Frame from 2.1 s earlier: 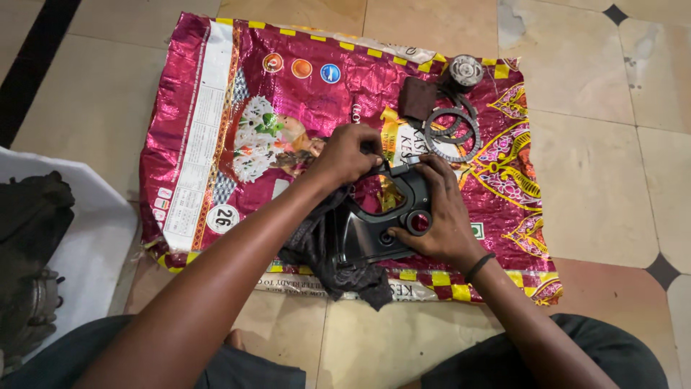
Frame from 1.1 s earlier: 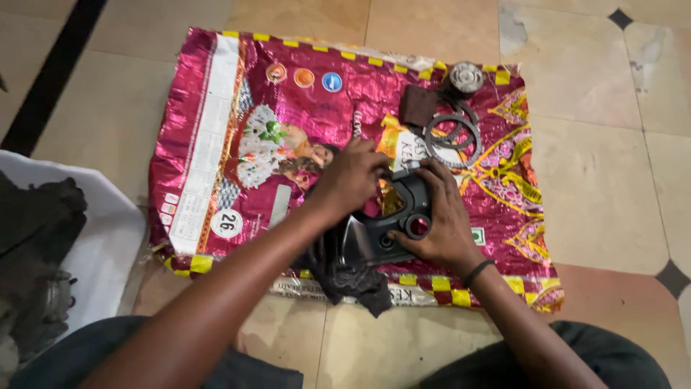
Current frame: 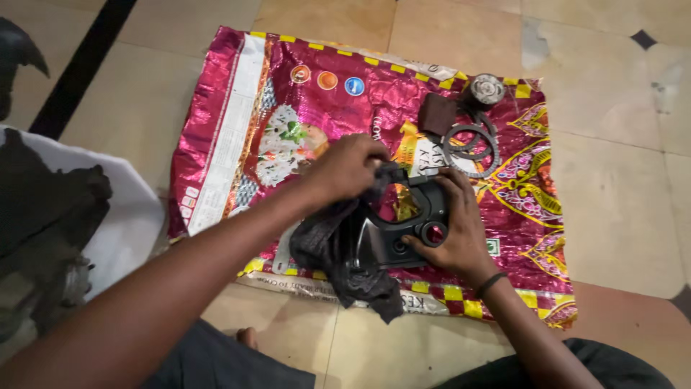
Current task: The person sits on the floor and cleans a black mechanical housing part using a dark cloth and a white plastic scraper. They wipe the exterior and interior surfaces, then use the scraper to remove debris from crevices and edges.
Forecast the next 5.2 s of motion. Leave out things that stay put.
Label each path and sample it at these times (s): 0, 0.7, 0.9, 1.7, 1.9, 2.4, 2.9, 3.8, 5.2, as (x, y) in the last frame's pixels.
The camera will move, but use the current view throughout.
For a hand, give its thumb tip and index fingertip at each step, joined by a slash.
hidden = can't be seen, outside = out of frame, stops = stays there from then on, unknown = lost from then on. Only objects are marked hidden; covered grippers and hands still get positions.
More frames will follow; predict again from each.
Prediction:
dark cloth: (333, 251) (336, 258) (342, 265) (332, 258) (341, 268) (329, 258) (329, 234) (329, 244) (344, 265)
left hand: (376, 164)/(388, 157) (378, 184)/(369, 177) (386, 176)/(389, 174) (365, 181)/(375, 180) (398, 172)/(404, 169) (362, 185)/(373, 183) (309, 157)/(317, 140) (381, 175)/(380, 160) (405, 170)/(413, 166)

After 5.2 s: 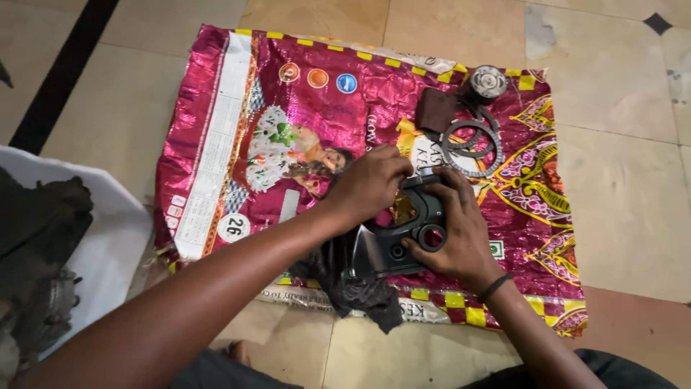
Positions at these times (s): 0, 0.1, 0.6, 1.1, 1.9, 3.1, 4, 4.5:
dark cloth: (339, 279) (338, 277) (326, 260) (340, 276) (329, 260) (336, 251) (329, 249) (332, 247)
left hand: (399, 177)/(407, 173) (399, 189)/(403, 182) (367, 190)/(367, 186) (398, 177)/(398, 173) (331, 208)/(358, 197) (380, 172)/(389, 153) (383, 177)/(400, 160) (393, 177)/(400, 161)

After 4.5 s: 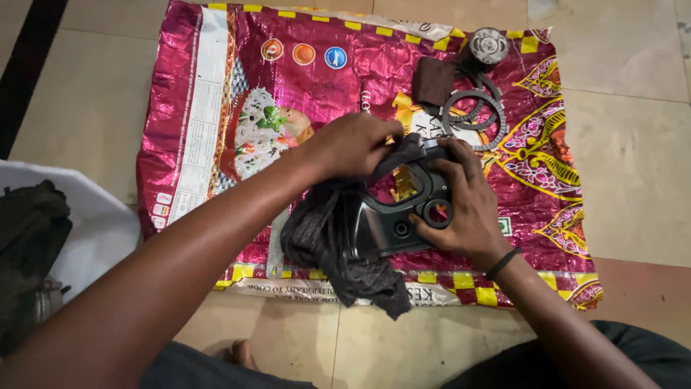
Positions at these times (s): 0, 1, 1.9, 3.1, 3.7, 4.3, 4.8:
dark cloth: (329, 236) (327, 234) (328, 239) (325, 248) (331, 252) (317, 237) (318, 230)
left hand: (392, 158)/(398, 141) (350, 135)/(344, 127) (366, 153)/(389, 137) (352, 167)/(365, 162) (381, 147)/(383, 143) (333, 144)/(334, 132) (363, 153)/(365, 134)

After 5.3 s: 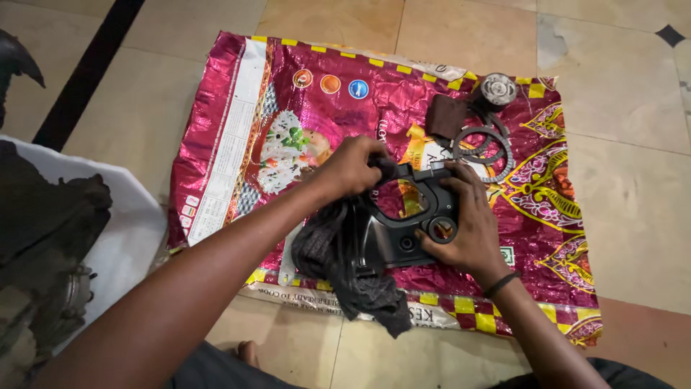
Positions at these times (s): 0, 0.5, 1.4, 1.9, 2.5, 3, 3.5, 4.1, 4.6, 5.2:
black mechanical housing: (405, 228) (406, 227) (407, 227) (407, 234) (422, 228) (435, 218) (429, 220) stops
dark cloth: (337, 252) (337, 255) (339, 258) (339, 256) (344, 264) (353, 266) (354, 273) (351, 276) stops
left hand: (377, 173)/(387, 161) (386, 175)/(385, 154) (407, 159)/(413, 147) (395, 175)/(417, 166) (400, 173)/(406, 159) (367, 173)/(373, 158) (387, 184)/(391, 176) (384, 186)/(397, 175) (394, 184)/(394, 177) (392, 183)/(392, 176)
right hand: (419, 231)/(444, 180) (419, 230)/(444, 181) (420, 232)/(442, 180) (421, 237)/(436, 186) (447, 233)/(452, 176) (479, 223)/(476, 169) (440, 177)/(456, 155) (430, 185)/(447, 155) (435, 188)/(448, 155) (437, 186)/(450, 155)

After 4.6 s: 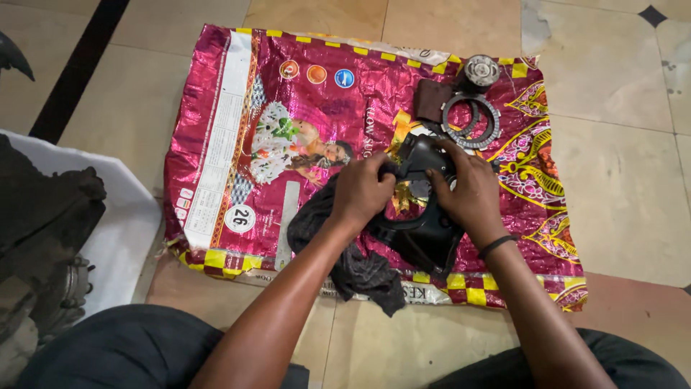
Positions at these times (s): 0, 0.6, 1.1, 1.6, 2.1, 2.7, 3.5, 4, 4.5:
left hand: (389, 171)/(389, 164) (387, 170)/(387, 163) (389, 180)/(384, 169) (384, 171)/(383, 167) (353, 126)/(345, 125) (388, 182)/(384, 160) (387, 182)/(382, 174) (376, 150)/(362, 141) (382, 174)/(384, 163)

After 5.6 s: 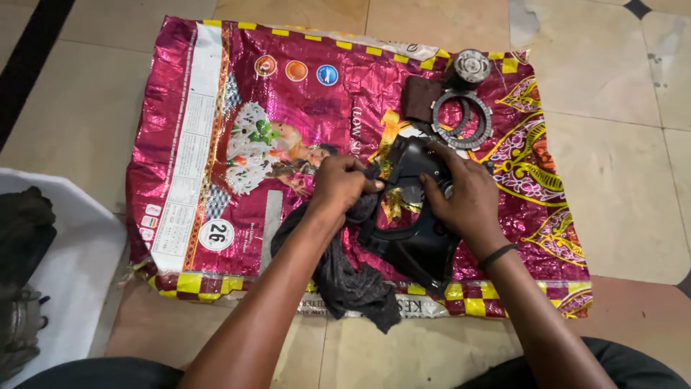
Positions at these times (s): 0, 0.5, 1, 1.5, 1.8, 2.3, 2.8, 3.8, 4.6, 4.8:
dark cloth: (338, 270) (344, 279) (303, 245) (295, 254) (304, 255) (290, 250) (300, 255) (296, 251) (295, 248) (286, 251)
left hand: (377, 186)/(371, 179) (372, 176)/(360, 155) (361, 214)/(380, 193) (363, 225)/(367, 211) (377, 205)/(382, 188) (358, 228)/(367, 218) (376, 207)/(382, 194) (362, 225)/(372, 210) (365, 207)/(367, 199) (360, 197)/(363, 190)

